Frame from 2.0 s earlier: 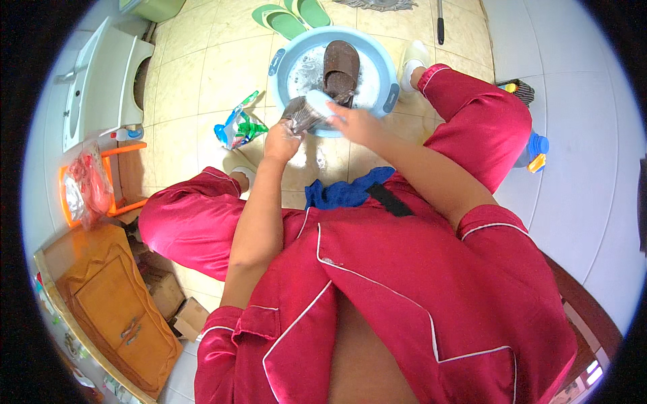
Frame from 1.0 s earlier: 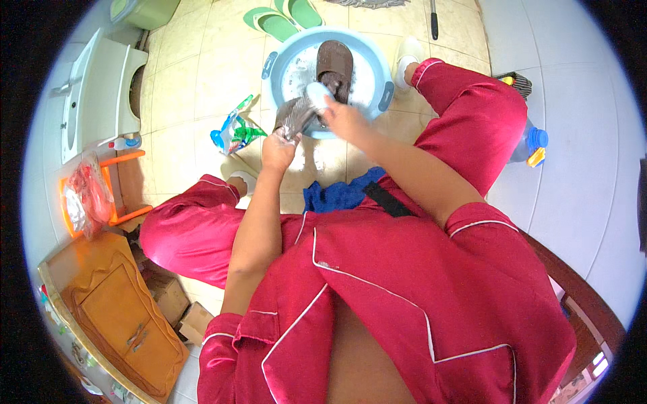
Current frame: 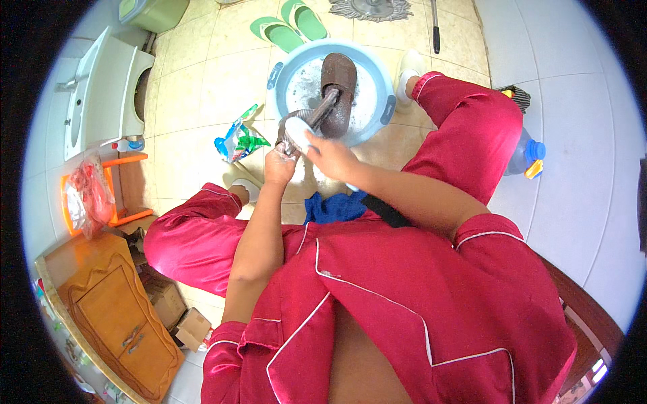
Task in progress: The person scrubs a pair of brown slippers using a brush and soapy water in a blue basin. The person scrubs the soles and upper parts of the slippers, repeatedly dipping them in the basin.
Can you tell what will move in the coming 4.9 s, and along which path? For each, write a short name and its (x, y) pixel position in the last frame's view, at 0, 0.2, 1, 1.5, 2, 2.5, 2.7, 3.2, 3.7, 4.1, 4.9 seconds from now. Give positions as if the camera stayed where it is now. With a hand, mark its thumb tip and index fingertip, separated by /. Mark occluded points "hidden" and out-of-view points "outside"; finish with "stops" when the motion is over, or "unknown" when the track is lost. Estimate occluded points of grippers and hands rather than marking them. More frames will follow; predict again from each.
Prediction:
brown slipper: (309, 119) (306, 124) (315, 115) (298, 122) (312, 131) (306, 140) (314, 131) (310, 123) (318, 122) (316, 111) (316, 122)
light blue scrub brush: (300, 135) (321, 106) (345, 76) (298, 88) (297, 109) (275, 121) (299, 107) (299, 88) (302, 94) (304, 75) (300, 96)
left hand: (301, 150)/(292, 148) (301, 148)/(294, 145) (330, 153)/(319, 156) (282, 122)/(267, 102) (288, 130)/(280, 117) (289, 125)/(282, 115) (296, 128)/(289, 117) (296, 105)/(286, 101) (306, 99)/(292, 87) (308, 97)/(296, 83) (307, 101)/(301, 89)
right hand: (312, 143)/(311, 126) (324, 122)/(327, 108) (325, 91)/(356, 71) (312, 118)/(303, 75) (313, 123)/(302, 101) (295, 135)/(281, 114) (314, 122)/(304, 100) (312, 105)/(312, 85) (316, 113)/(313, 91) (314, 95)/(317, 76) (312, 112)/(313, 90)

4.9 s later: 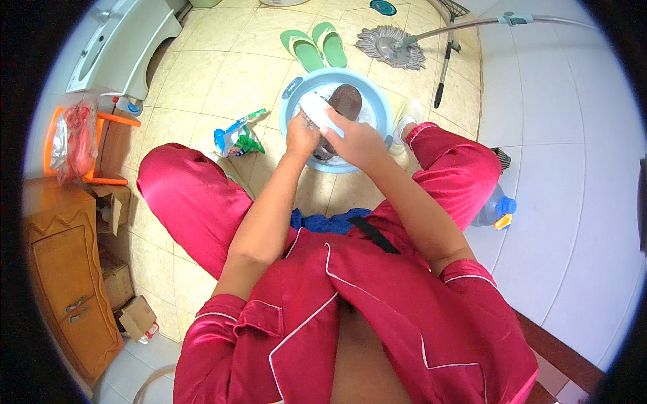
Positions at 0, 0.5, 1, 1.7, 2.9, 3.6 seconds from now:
brown slipper: (321, 141) (324, 130) (327, 125) (311, 135) (311, 141) (323, 139)
light blue scrub brush: (319, 112) (323, 93) (332, 87) (310, 101) (307, 111) (348, 146)
left hand: (320, 119)/(316, 107) (321, 120)/(314, 108) (323, 119)/(316, 111) (309, 134)/(305, 129) (295, 100)/(317, 99) (302, 128)/(304, 127)
right hand: (327, 129)/(331, 111) (329, 115)/(332, 96) (335, 104)/(341, 89) (320, 117)/(322, 102) (314, 129)/(317, 110) (356, 156)/(354, 143)

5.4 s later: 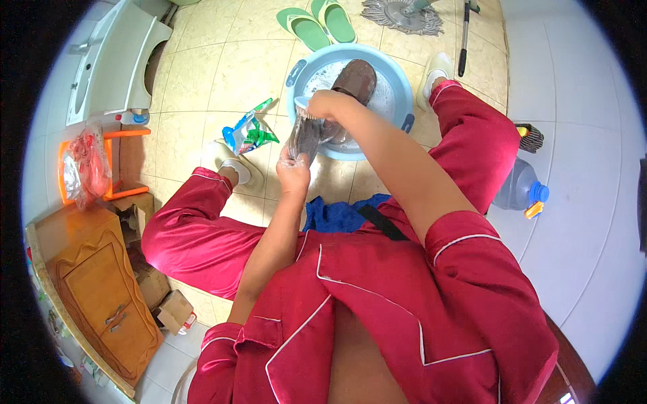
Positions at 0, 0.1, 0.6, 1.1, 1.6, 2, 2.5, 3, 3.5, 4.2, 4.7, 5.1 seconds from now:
brown slipper: (308, 135) (308, 135) (330, 134) (305, 127) (311, 122) (323, 124) (327, 129) (330, 126) (350, 102) stops
brown slipper: (353, 86) (353, 86) (353, 86) (353, 86) (355, 95) (363, 129) (359, 113) (321, 127) (300, 148) (290, 138) (291, 132) (288, 137)
light blue scrub brush: (302, 104) (302, 104) (346, 103) (379, 104) (385, 103) (396, 79) (355, 108) (384, 86) (350, 132) (313, 127) (316, 116) (326, 134)
left hand: (303, 155)/(295, 141) (306, 154)/(299, 140) (320, 156)/(314, 138) (289, 142)/(278, 139) (294, 140)/(278, 139) (323, 139)/(301, 130) (302, 133)/(282, 120) (302, 137)/(295, 145) (314, 138)/(309, 141) (306, 140)/(311, 150) stops
right hand: (312, 113)/(315, 113) (313, 113)/(317, 116) (334, 113)/(336, 111) (365, 118)/(377, 120) (365, 117)/(376, 117) (381, 106)/(392, 103) (357, 137)/(374, 122) (373, 115)/(385, 108) (355, 147)/(361, 124) (321, 134)/(318, 123) (320, 126)/(320, 116) (337, 154)/(336, 144)

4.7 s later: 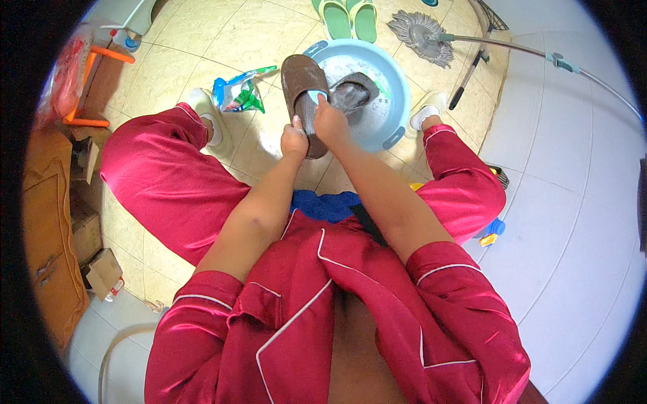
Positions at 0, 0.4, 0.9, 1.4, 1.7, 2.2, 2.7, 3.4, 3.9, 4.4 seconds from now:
light blue scrub brush: (316, 99) (318, 120) (315, 141) (308, 119) (305, 116) (313, 134) (322, 147) (323, 109) (302, 119) (302, 144)
left hand: (295, 118)/(292, 131) (292, 121)/(288, 134) (311, 149)/(298, 139) (315, 148)/(304, 135) (314, 142)/(303, 132) (303, 141)/(306, 137) (300, 132)/(302, 135) (301, 127)/(305, 131) (294, 128)/(306, 131) (291, 129)/(302, 133)
right hand: (318, 110)/(320, 101) (324, 142)/(324, 133) (329, 163)/(326, 153) (319, 140)/(316, 131) (318, 136)/(316, 125) (328, 156)/(326, 146) (336, 171)/(333, 156) (328, 130)/(328, 116) (315, 140)/(311, 125) (326, 161)/(314, 149)

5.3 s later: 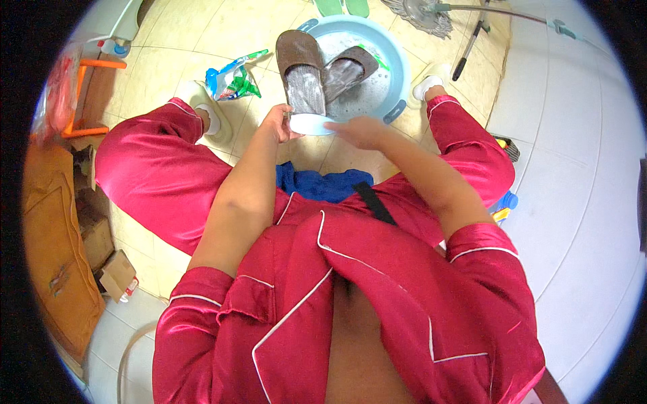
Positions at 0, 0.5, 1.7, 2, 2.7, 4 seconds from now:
light blue scrub brush: (312, 124) (307, 88) (306, 66) (327, 123) (327, 117) (309, 109)
right hand: (343, 135)/(327, 125) (322, 106)/(318, 94) (310, 75)/(310, 65) (337, 138)/(333, 126) (336, 136)/(336, 126) (326, 126)/(324, 113)

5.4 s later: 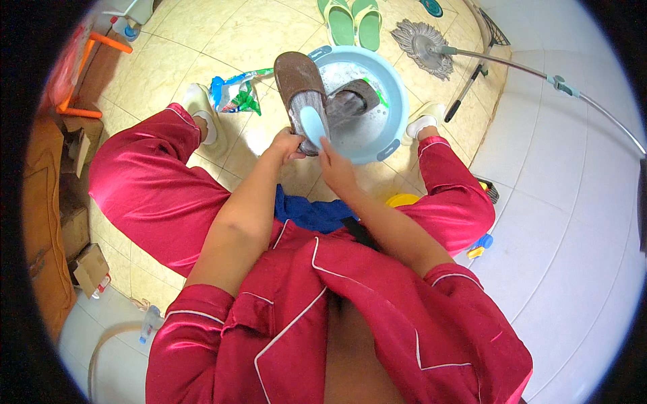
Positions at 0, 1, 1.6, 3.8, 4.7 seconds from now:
brown slipper: (302, 101) (304, 98) (302, 98) (290, 123) (294, 123)
light blue scrub brush: (313, 127) (320, 106) (319, 115) (317, 89) (337, 136)
left hand: (305, 138)/(301, 136) (306, 131)/(302, 131) (303, 131)/(298, 132) (279, 126)/(270, 124) (279, 128)/(269, 131)
right hand: (323, 154)/(324, 142) (325, 123)/(328, 111) (327, 140)/(327, 129) (328, 106)/(330, 104) (340, 154)/(337, 161)

